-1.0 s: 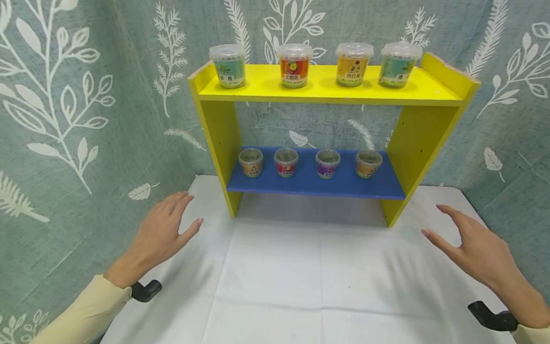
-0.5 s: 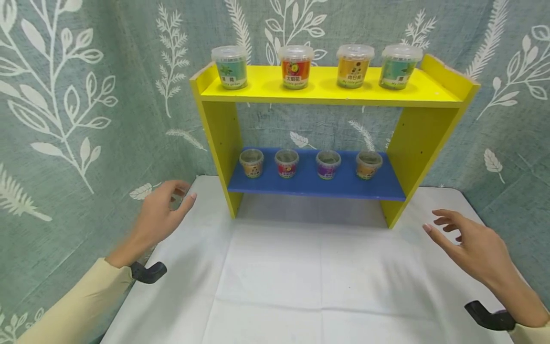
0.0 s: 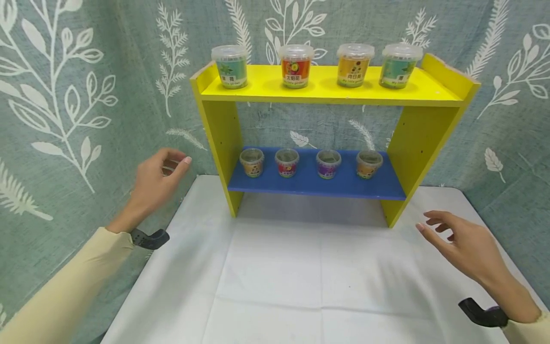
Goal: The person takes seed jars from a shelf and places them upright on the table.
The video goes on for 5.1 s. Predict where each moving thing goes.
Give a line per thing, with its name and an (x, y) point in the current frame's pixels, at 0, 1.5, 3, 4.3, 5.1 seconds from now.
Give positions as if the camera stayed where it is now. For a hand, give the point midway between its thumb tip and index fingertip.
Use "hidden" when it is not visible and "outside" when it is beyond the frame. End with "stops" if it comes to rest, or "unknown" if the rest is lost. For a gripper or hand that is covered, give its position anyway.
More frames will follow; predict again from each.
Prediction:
left hand: (179, 159) (192, 92) (198, 91) stops
right hand: (409, 221) (392, 223) (398, 182) (406, 85) (408, 57)

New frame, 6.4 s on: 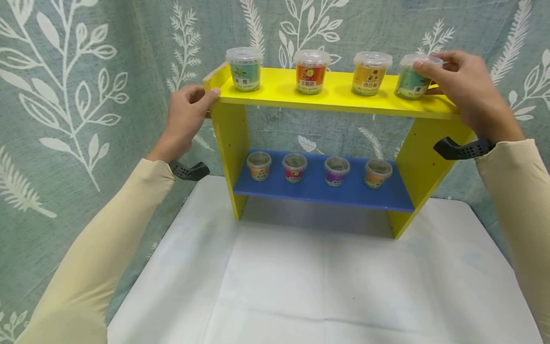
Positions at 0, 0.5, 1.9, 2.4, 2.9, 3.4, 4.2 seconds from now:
seed jar with teal label: (417, 76) (425, 73) (440, 92) (444, 110) (443, 125) (437, 146) (422, 177)
right hand: (414, 64) (422, 62) (439, 79) (442, 96) (439, 114) (432, 135) (418, 168)

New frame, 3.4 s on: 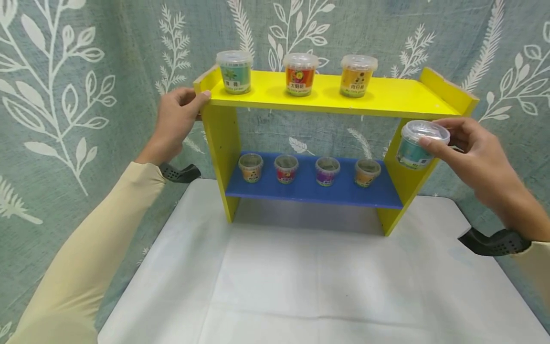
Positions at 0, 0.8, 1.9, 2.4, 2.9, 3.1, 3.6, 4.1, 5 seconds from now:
seed jar with teal label: (421, 144) (408, 174) (401, 205) (395, 218) (391, 227) (388, 229) (388, 235) (388, 238) (388, 248)
right hand: (416, 134) (404, 166) (395, 198) (389, 212) (384, 219) (383, 223) (382, 229) (381, 232) (381, 241)

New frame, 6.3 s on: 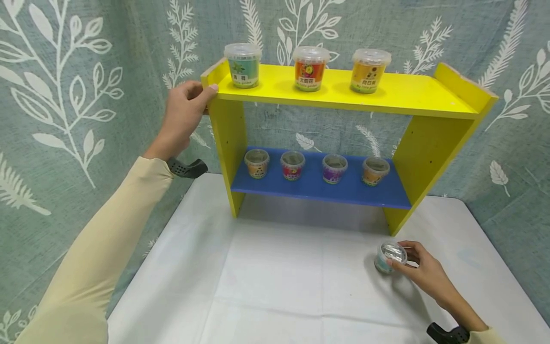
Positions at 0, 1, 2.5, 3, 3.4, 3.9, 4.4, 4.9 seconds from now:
right hand: (381, 250) (387, 229) (398, 160) (394, 133) (390, 114) (381, 92) (385, 72) (379, 64)

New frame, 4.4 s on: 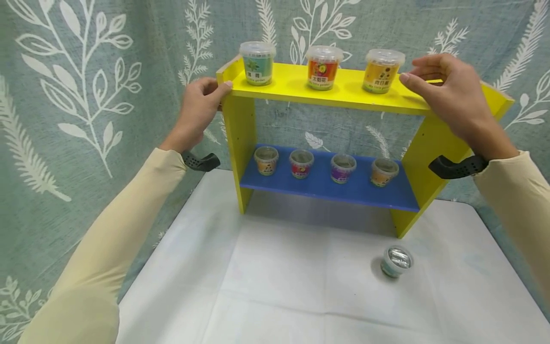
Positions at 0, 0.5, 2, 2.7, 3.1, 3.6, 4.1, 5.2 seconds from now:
seed jar with orange sunflower label: (382, 71) (382, 71) (385, 71) (396, 70) (393, 77) (393, 83) (398, 91) (394, 133)
right hand: (399, 72) (393, 64) (381, 58) (393, 59) (389, 64) (390, 73) (394, 82) (392, 125)

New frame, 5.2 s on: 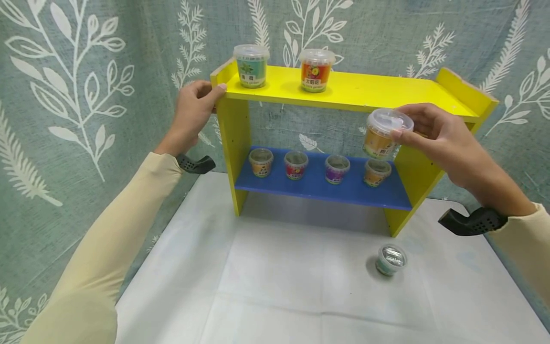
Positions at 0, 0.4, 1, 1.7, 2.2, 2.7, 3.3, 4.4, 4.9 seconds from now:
seed jar with orange sunflower label: (385, 134) (385, 149) (380, 167) (377, 192) (373, 208) (367, 219) (368, 226) (362, 245) (361, 248)
right hand: (383, 126) (383, 139) (378, 159) (372, 183) (366, 201) (360, 214) (361, 221) (353, 240) (353, 245)

